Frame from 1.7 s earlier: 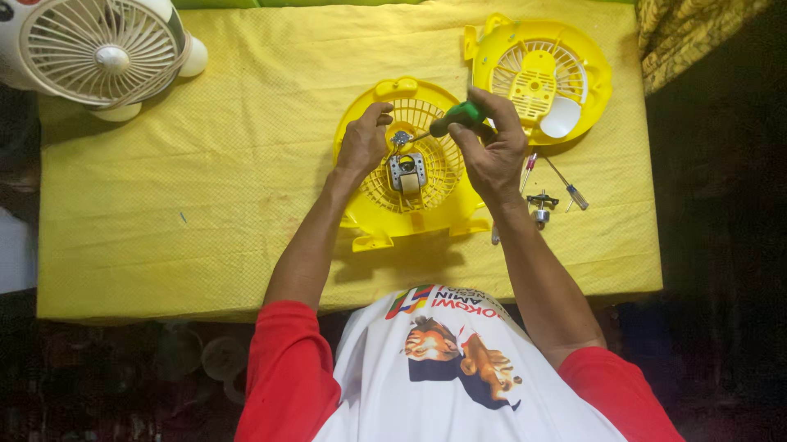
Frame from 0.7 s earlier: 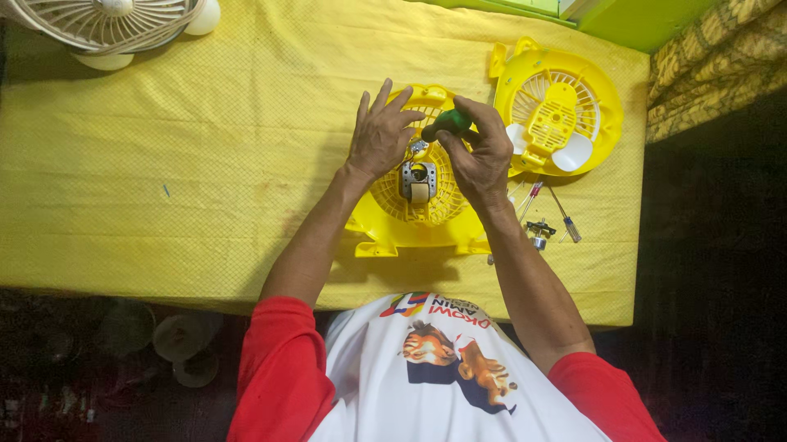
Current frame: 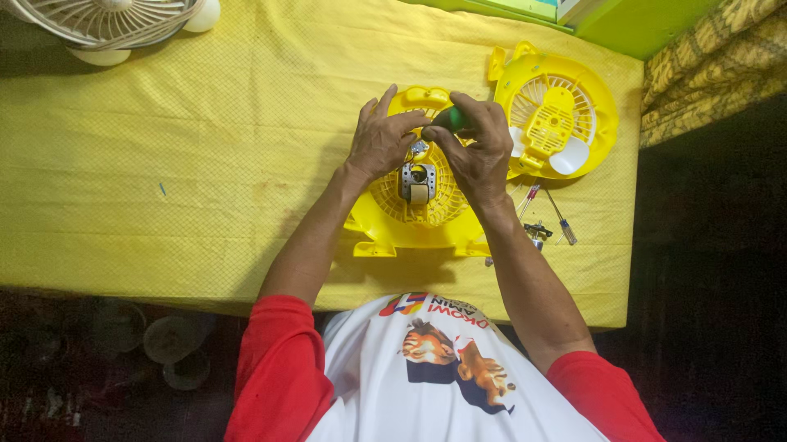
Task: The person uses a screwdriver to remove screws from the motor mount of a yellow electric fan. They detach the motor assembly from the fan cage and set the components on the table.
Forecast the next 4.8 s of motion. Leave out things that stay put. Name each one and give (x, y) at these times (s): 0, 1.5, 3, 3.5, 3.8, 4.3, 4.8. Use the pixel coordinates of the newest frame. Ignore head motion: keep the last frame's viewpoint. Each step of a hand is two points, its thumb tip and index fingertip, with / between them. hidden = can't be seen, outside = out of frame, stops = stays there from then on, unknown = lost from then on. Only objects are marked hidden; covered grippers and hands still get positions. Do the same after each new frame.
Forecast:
green-handled screwdriver: (443, 123) (435, 128) (437, 129) (441, 129) (466, 130) (503, 141) (513, 145)
left hand: (416, 139)/(428, 120) (413, 130)/(429, 122) (414, 133)/(426, 122) (409, 132)/(425, 118) (406, 134)/(420, 117) (400, 133)/(409, 115) (396, 133)/(407, 116)
right hand: (429, 131)/(453, 94) (437, 132)/(435, 92) (439, 136)/(437, 100) (447, 137)/(448, 98) (472, 140)/(487, 105) (507, 150)/(532, 121) (515, 155)/(542, 126)

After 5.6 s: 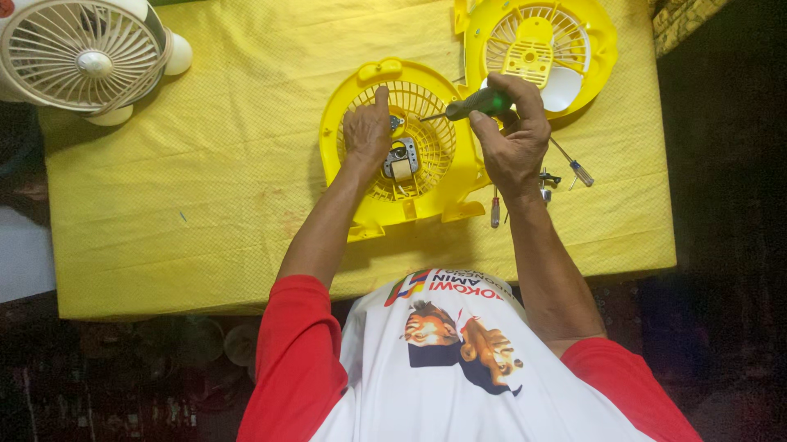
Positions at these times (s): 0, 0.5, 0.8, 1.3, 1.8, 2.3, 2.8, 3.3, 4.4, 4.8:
green-handled screwdriver: (467, 107) (467, 107) (467, 108) (467, 109) (468, 110) (476, 110) (476, 111) (493, 117) (598, 163) (579, 179)
left hand: (377, 120)/(381, 98) (376, 126)/(382, 98) (374, 124)/(378, 100) (375, 125)/(379, 100) (374, 127)/(384, 96) (390, 115)/(391, 90) (378, 112)/(375, 86) (385, 157)/(382, 123) (550, 179)/(548, 154) (576, 185)/(568, 157)
right hand: (474, 115)/(492, 79) (476, 115)/(493, 79) (474, 116)/(491, 81) (474, 116)/(490, 81) (478, 117)/(497, 84) (487, 118)/(507, 82) (487, 117)/(508, 82) (510, 116)/(533, 80) (650, 184)/(670, 181) (623, 198)/(638, 197)

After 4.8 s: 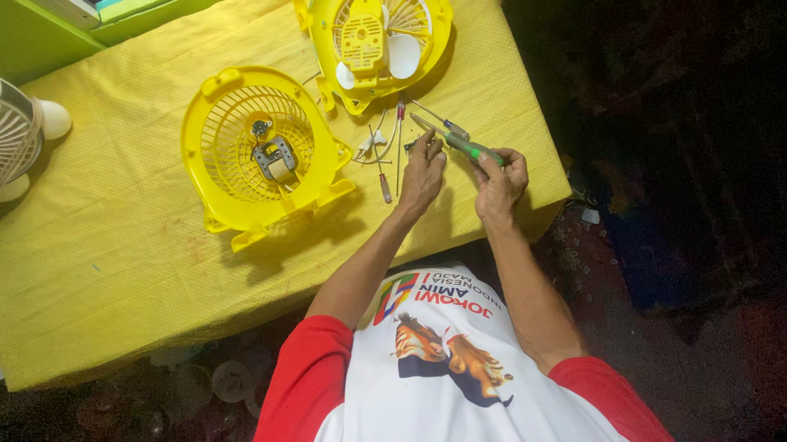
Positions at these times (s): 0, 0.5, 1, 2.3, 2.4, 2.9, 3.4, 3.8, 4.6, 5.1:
green-handled screwdriver: (461, 144) (450, 156) (431, 176) stops
yellow rear fan cage: (262, 152) (262, 152) (262, 152) (272, 154) (271, 152) (267, 153) (248, 159) (241, 160) (234, 165) (224, 171)
metal motor stator with coil and wired switch: (274, 160) (274, 160) (274, 160) (271, 173) (269, 171) (267, 172) (258, 158) (260, 146) (245, 147) (246, 158)
left hand: (441, 155)/(430, 129) (433, 159)/(424, 131) (334, 160)/(333, 138) (245, 152)/(227, 128) (249, 153)/(231, 130) (249, 153)/(232, 130) (227, 145)/(220, 131) (229, 150)/(220, 135) (237, 145)/(233, 137) (243, 146)/(251, 139)
right hand: (483, 157)/(499, 151) (470, 168)/(480, 158) (371, 145)/(370, 139) (279, 195)/(243, 148) (275, 193)/(241, 147) (272, 190)/(242, 153) (264, 180)/(231, 137) (260, 174)/(232, 124) (243, 180)/(204, 122) (241, 193)/(201, 131)

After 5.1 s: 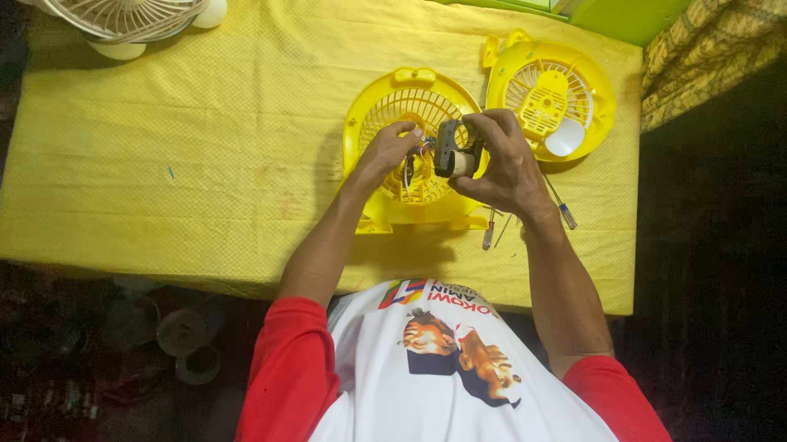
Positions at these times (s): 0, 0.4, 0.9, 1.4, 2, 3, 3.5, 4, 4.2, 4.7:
yellow rear fan cage: (416, 149) (416, 149) (416, 149) (416, 149) (407, 145) (413, 137) (413, 133) (417, 134) (424, 138) (423, 132)
metal motor stator with coil and wired switch: (456, 151) (474, 179) (493, 221) (496, 241) (482, 243) (474, 245) (471, 244) (463, 244) stops
left hand: (419, 131)/(415, 127) (428, 150)/(424, 135) (440, 182)/(439, 159) (427, 198)/(452, 164) (418, 189)/(422, 182) (420, 190)/(436, 183) (416, 189)/(419, 183) (417, 192)/(424, 182) (430, 197)/(427, 175) (423, 207)/(431, 185)
right hand: (455, 181)/(467, 117) (473, 207)/(487, 148) (490, 244)/(508, 194) (491, 262)/(510, 217) (478, 265)/(494, 219) (471, 266)/(487, 223) (466, 264)/(484, 222) (462, 262)/(475, 223) stops

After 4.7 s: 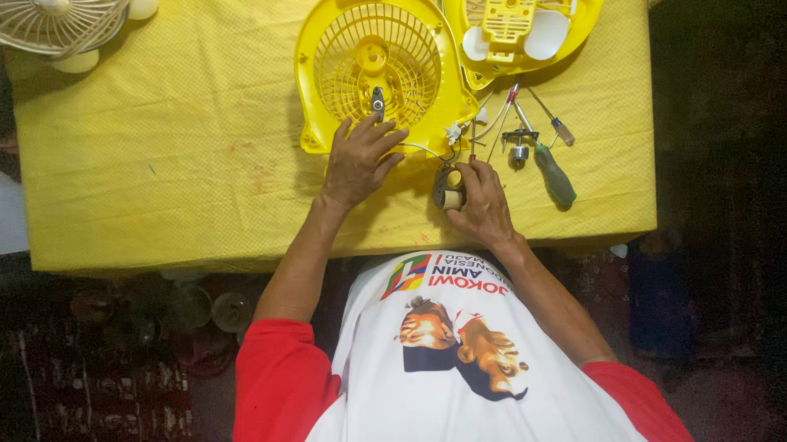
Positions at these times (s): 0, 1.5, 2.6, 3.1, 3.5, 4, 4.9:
yellow rear fan cage: (376, 75) (374, 82) (377, 77) (388, 79) stops
black motor bearing bracket: (378, 104) (378, 104) (378, 104) (378, 104) (378, 108) (387, 110) (516, 156)
left hand: (398, 160)/(401, 134) (421, 194)/(427, 175) (363, 107)/(364, 89) (367, 91)/(369, 67) (365, 99)/(360, 65) (368, 93)/(362, 61) (499, 158)/(508, 121)
right hand: (454, 205)/(460, 165) (455, 217)/(457, 176) (462, 163)/(463, 149) (394, 100)/(391, 87) (385, 104)/(384, 93) (388, 100)/(389, 92) (534, 152)/(536, 143)

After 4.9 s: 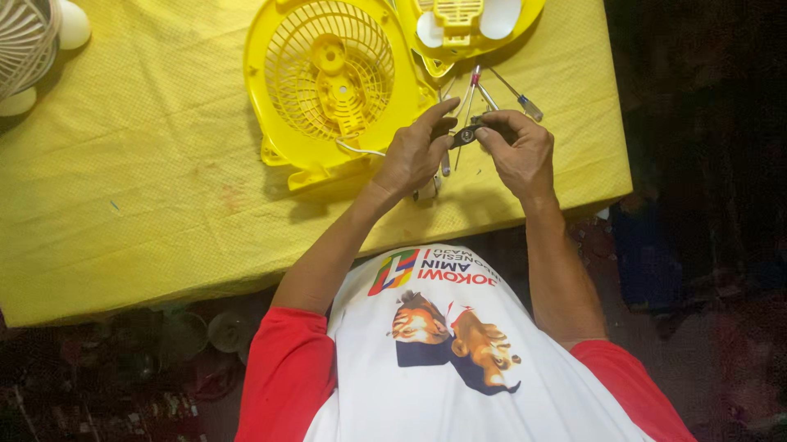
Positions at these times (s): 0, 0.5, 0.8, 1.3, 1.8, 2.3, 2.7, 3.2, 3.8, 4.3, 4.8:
yellow rear fan cage: (334, 81) (334, 81) (334, 81) (334, 81) (349, 77) (336, 45) (380, 53) (427, 104) (333, 63) (295, 65) (314, 72)
black motor bearing bracket: (466, 135) (477, 171) (463, 182) stops
left hand: (448, 140)/(452, 101) (462, 172)/(465, 146) (463, 180)/(458, 156) (376, 130)/(377, 116) (291, 110)/(280, 99) (278, 104)/(258, 64) (326, 135)/(321, 95) (370, 172)/(401, 154) (291, 142)/(264, 114) (260, 135)/(239, 113) (267, 130)/(252, 107)
right hand: (481, 129)/(483, 119) (486, 165)/(492, 158) (469, 174)/(473, 166) (436, 120)/(436, 114) (413, 84)/(426, 52) (410, 87)/(419, 56) (432, 70)/(423, 61) (474, 65)/(445, 52) (445, 92)/(438, 85) (426, 122)/(421, 112) (420, 135)/(417, 125)

